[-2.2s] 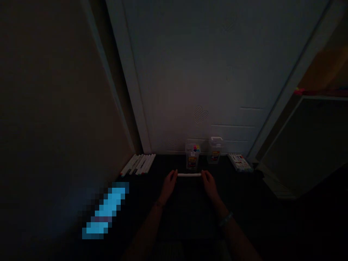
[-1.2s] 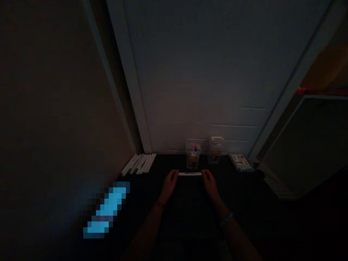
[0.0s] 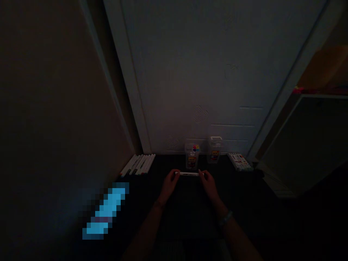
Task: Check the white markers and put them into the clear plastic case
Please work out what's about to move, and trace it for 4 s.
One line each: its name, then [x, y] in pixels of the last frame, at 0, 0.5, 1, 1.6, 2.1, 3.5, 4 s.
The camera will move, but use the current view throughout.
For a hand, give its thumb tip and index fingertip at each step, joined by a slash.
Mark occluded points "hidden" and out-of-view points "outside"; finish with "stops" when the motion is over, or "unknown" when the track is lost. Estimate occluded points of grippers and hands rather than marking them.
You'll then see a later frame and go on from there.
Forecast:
white marker: [189, 174] [189, 174] [190, 174] [189, 174] [188, 173] [192, 182] [192, 182]
left hand: [181, 173]/[181, 173] [180, 174]/[181, 175] [180, 174]/[181, 173] [180, 173]/[182, 174] [176, 172]/[180, 172] [194, 185]/[194, 180] [193, 185]/[195, 180]
right hand: [200, 172]/[199, 177] [201, 173]/[199, 173] [201, 173]/[199, 172] [201, 173]/[199, 173] [201, 173]/[199, 172] [193, 184]/[189, 178] [192, 185]/[189, 179]

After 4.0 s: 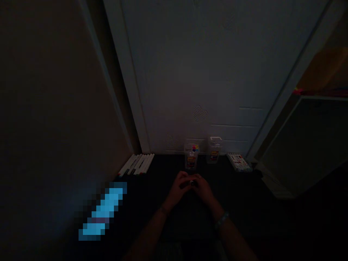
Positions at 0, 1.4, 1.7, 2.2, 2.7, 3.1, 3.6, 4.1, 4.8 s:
white marker: [191, 182] [187, 172] [193, 177] hidden hidden hidden hidden hidden [191, 175]
left hand: [193, 185]/[194, 180] [178, 172]/[177, 169] [190, 185]/[191, 180] [185, 187]/[188, 180] [186, 187]/[189, 181] [187, 188]/[189, 181] [188, 188]/[189, 179] [188, 188]/[190, 182] [185, 180]/[187, 175]
right hand: [191, 185]/[188, 179] [198, 175]/[196, 172] [201, 174]/[200, 169] [185, 189]/[181, 181] [186, 186]/[182, 177] [186, 185]/[186, 176] [187, 186]/[186, 180] [188, 187]/[185, 181] [205, 171]/[200, 171]

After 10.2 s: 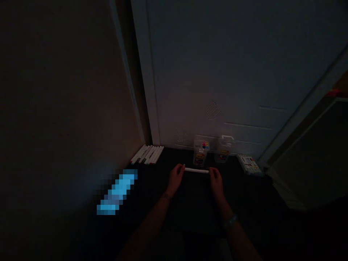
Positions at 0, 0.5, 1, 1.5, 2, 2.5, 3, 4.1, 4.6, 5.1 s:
white marker: [196, 170] [196, 168] [195, 169] [195, 168] [186, 168] [190, 173] stops
left hand: [185, 166]/[186, 170] [184, 166]/[185, 165] [184, 166]/[185, 170] [184, 166]/[184, 165] [178, 162]/[181, 159] [191, 170]/[193, 163] [192, 171]/[195, 164] [190, 168]/[194, 166] [194, 173]/[196, 168] [192, 171]/[195, 165]
right hand: [211, 169]/[208, 168] [210, 169]/[209, 168] [210, 169]/[207, 169] [209, 169]/[208, 167] [194, 179]/[191, 175] [189, 185]/[189, 181] [190, 183]/[190, 181] [189, 185]/[190, 182] [189, 185]/[190, 181] [191, 182]/[189, 181]

